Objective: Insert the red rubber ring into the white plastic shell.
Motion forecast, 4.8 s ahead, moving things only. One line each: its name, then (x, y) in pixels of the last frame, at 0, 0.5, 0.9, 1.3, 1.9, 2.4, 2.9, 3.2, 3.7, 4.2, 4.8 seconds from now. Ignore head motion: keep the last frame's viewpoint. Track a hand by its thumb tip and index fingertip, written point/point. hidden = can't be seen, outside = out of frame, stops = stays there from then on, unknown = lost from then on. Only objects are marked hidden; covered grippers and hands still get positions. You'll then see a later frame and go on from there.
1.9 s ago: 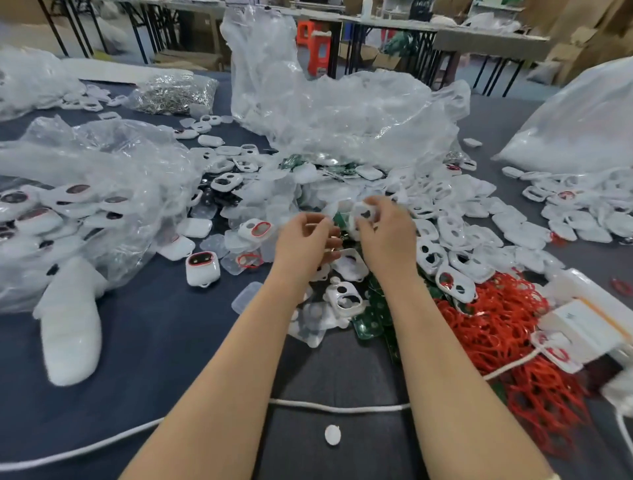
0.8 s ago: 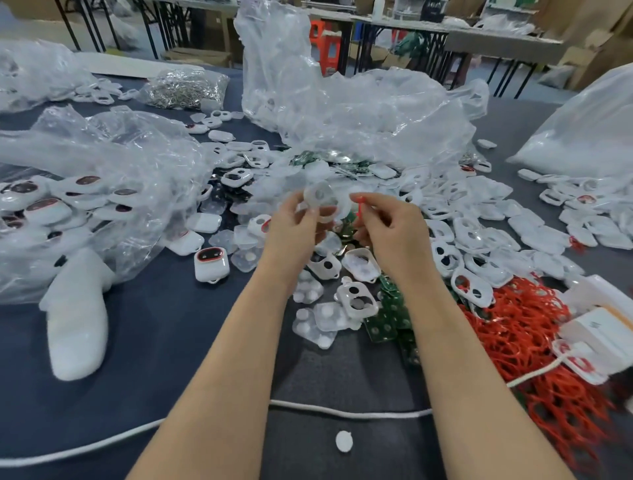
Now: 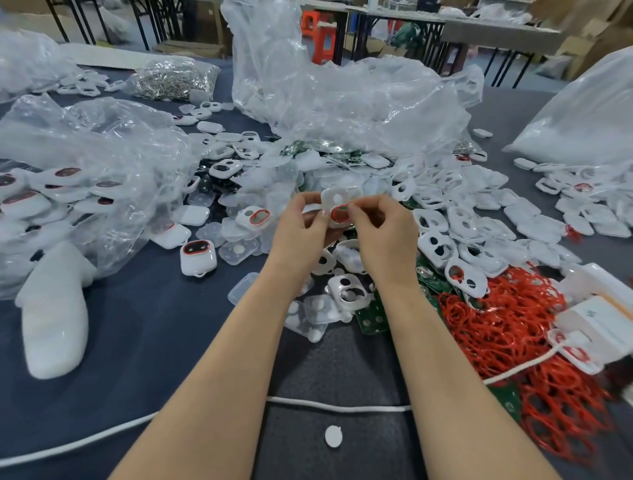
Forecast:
red rubber ring: (340, 214) (342, 213) (339, 213) (344, 227) (350, 219) (350, 221) (344, 211) stops
left hand: (325, 210)/(330, 200) (345, 214)/(335, 206) (340, 216)/(330, 208) (337, 216)/(335, 214) (349, 215)/(342, 212) (349, 220)/(337, 215) (333, 207)/(331, 202) (332, 210)/(336, 203) (330, 206)/(335, 194) (330, 202)/(337, 194) (342, 209)/(340, 193)
right hand: (351, 205)/(350, 207) (351, 208)/(350, 208) (345, 210)/(346, 210) (351, 218)/(351, 218) (356, 216)/(354, 218) (359, 215)/(354, 217) (352, 205)/(353, 205) stops

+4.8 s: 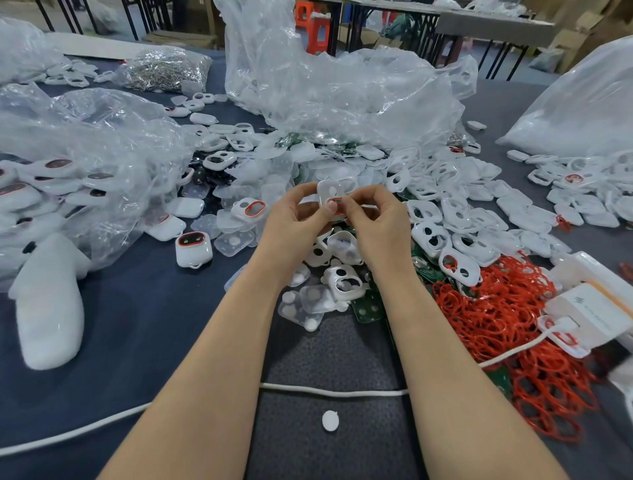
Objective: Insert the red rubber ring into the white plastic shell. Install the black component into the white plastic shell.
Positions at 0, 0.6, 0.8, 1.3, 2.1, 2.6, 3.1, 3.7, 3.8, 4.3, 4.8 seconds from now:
white plastic shell: (336, 195) (332, 191) (337, 192) (327, 196) (146, 164) (173, 153) (329, 198) (331, 196) (330, 196) (325, 196) (329, 192)
red rubber ring: (336, 204) (336, 197) (339, 200) (329, 203) (155, 166) (182, 162) (332, 209) hidden hidden hidden hidden
black oval component: hidden hidden hidden hidden hidden (218, 158) (359, 191) (330, 205) stops
left hand: (337, 199)/(335, 184) (329, 196)/(331, 184) (330, 196)/(332, 183) (325, 205)/(325, 183) (132, 154)/(146, 163) (167, 150)/(185, 156) (328, 200)/(331, 195) (317, 204)/(333, 193) (319, 202)/(335, 193) (323, 198)/(326, 199) (326, 192)/(331, 192)
right hand: (344, 197)/(346, 200) (342, 191)/(347, 193) (347, 194)/(345, 197) (327, 200)/(329, 203) (211, 171)/(198, 160) (223, 143)/(219, 152) (361, 191)/(355, 179) (340, 201)/(332, 195) (339, 201)/(333, 195) (329, 198)/(329, 196) (333, 196)/(332, 193)

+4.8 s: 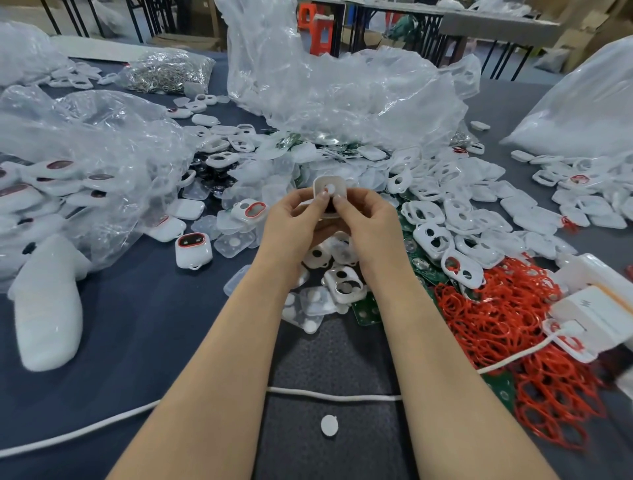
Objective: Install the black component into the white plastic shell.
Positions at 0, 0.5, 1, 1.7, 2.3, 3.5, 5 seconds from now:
white plastic shell: (329, 193) (332, 197) (331, 199) (332, 196) (329, 194) (330, 200) (328, 206)
black oval component: (330, 205) (330, 205) (330, 207) (331, 204) (321, 202) (330, 195) (350, 193)
left hand: (327, 193)/(332, 193) (322, 212)/(334, 198) (326, 216)/(329, 203) (326, 212)/(332, 206) (318, 199)/(324, 196) (328, 198)/(329, 193) (328, 196)/(326, 203)
right hand: (334, 197)/(332, 194) (339, 197)/(342, 193) (335, 208)/(337, 196) (338, 204)/(339, 199) (326, 193)/(334, 198) (337, 198)/(335, 194) (353, 196)/(357, 191)

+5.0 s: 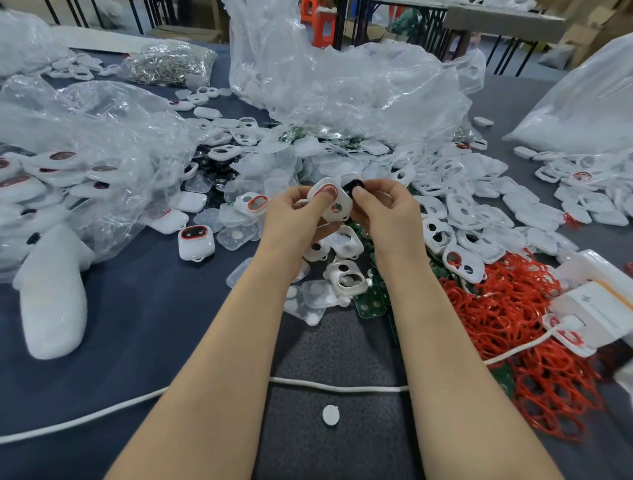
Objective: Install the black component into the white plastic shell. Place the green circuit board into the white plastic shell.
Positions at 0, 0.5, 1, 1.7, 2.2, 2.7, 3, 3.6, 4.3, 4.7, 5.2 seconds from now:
white plastic shell: (330, 200) (339, 200) (343, 200) (349, 203) (345, 176) (298, 182) (281, 173) (277, 176) (305, 183) (314, 187) (319, 186)
red rubber ring: (325, 193) (337, 192) (342, 197) (349, 198) (342, 182) hidden hidden hidden hidden hidden hidden
black oval component: (353, 187) (339, 193) (342, 189) (349, 190) (342, 182) (301, 191) (281, 182) (275, 183) (299, 178) (312, 182) (319, 179)
bunch of translucent plastic covers: (312, 299) (312, 299) (312, 299) (312, 299) (312, 299) (312, 299) (302, 303) (318, 229) (322, 246) stops
small white round button: hidden hidden hidden hidden hidden hidden hidden hidden (357, 206) (354, 191) (357, 189)
left hand: (331, 190)/(329, 197) (333, 196)/(335, 193) (330, 184)/(337, 187) (334, 188)/(348, 191) (327, 169)/(334, 174) (291, 183)/(289, 175) (273, 173)/(273, 163) (270, 175)/(265, 169) (299, 176)/(294, 169) (311, 189)/(297, 178) (314, 185)/(307, 177)
right hand: (355, 190)/(360, 185) (344, 190)/(347, 184) (351, 187)/(355, 179) (360, 184)/(342, 188) (349, 185)/(353, 180) (317, 222)/(318, 211) (289, 287)/(278, 281) (343, 212)/(336, 204) (363, 210)/(352, 200) (353, 196)/(352, 181) (357, 188)/(358, 183)

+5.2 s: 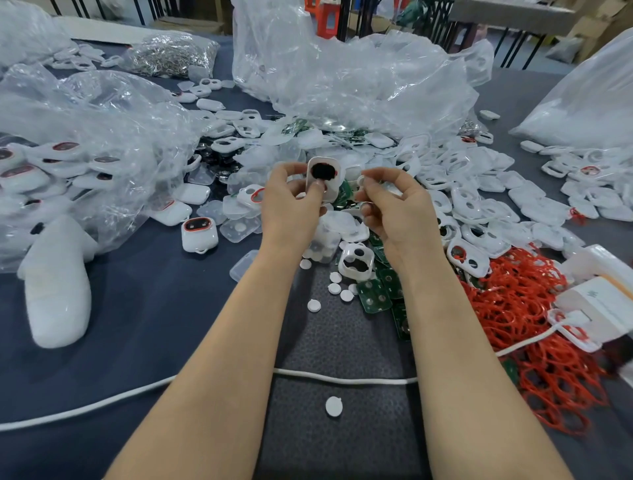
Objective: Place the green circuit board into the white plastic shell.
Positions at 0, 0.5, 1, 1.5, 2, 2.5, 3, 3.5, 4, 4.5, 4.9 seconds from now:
white plastic shell: (323, 178) (323, 176) (335, 173) (346, 172) (340, 173) (346, 175) (340, 180) (303, 173) (313, 180) (327, 185) (338, 189)
black oval component: (323, 171) (322, 169) (335, 166) (346, 166) (339, 166) (346, 168) (339, 173) (300, 167) (311, 174) (326, 178) (335, 181)
left hand: (318, 178)/(311, 170) (320, 179)/(312, 170) (328, 182)/(326, 166) (338, 190)/(338, 179) (332, 182)/(330, 179) (334, 180)/(333, 181) (337, 181)/(332, 187) (303, 176)/(311, 173) (309, 183)/(320, 178) (328, 184)/(328, 177) (324, 181)/(339, 181)
right hand: (361, 181)/(362, 175) (358, 182)/(360, 177) (349, 179)/(351, 172) (348, 182)/(350, 180) (345, 179)/(355, 176) (343, 182)/(347, 182) (341, 186)/(342, 186) (354, 217)/(356, 213) (369, 183)/(354, 179) (374, 177)/(370, 172) (377, 178)/(373, 166)

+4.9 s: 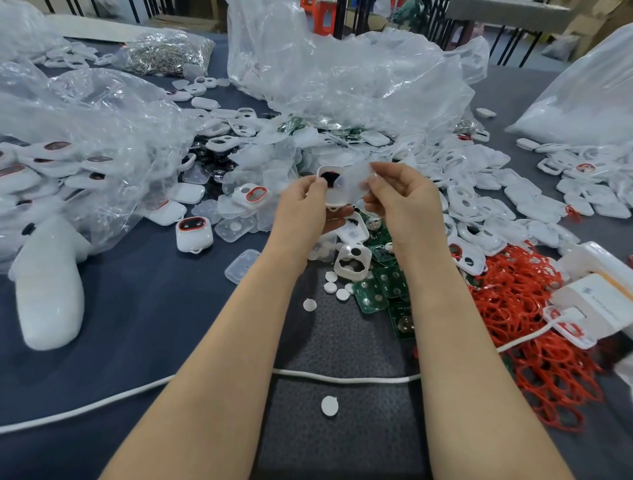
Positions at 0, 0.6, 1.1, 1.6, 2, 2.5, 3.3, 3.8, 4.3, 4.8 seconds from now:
white plastic shell: (333, 187) (346, 192) (348, 194) (336, 188) (311, 182) (321, 185) (341, 194) (330, 191) (321, 205) (325, 223)
black oval component: (330, 179) (346, 185) (347, 187) (336, 181) (310, 176) (320, 177) (340, 186) (330, 184) (322, 200) hidden
translucent plastic cover: (354, 181) (347, 191) (348, 194) (336, 188) (311, 182) (321, 185) (341, 194) (330, 191) (321, 205) (325, 223)
green circuit board: hidden hidden hidden hidden hidden hidden (366, 178) (381, 181) stops
left hand: (320, 179)/(335, 179) (349, 193)/(350, 184) (344, 194)/(356, 186) (335, 187)/(341, 182) (317, 174)/(317, 174) (312, 173)/(326, 176) (332, 187)/(347, 190) (324, 182)/(323, 182) (315, 194)/(308, 192) (313, 203)/(313, 205)
right hand: (372, 177)/(368, 164) (357, 174)/(356, 172) (356, 175)/(356, 179) (390, 169)/(373, 175) (391, 214)/(383, 211) (373, 225)/(380, 202) (380, 174)/(380, 166) (395, 179)/(397, 178) stops

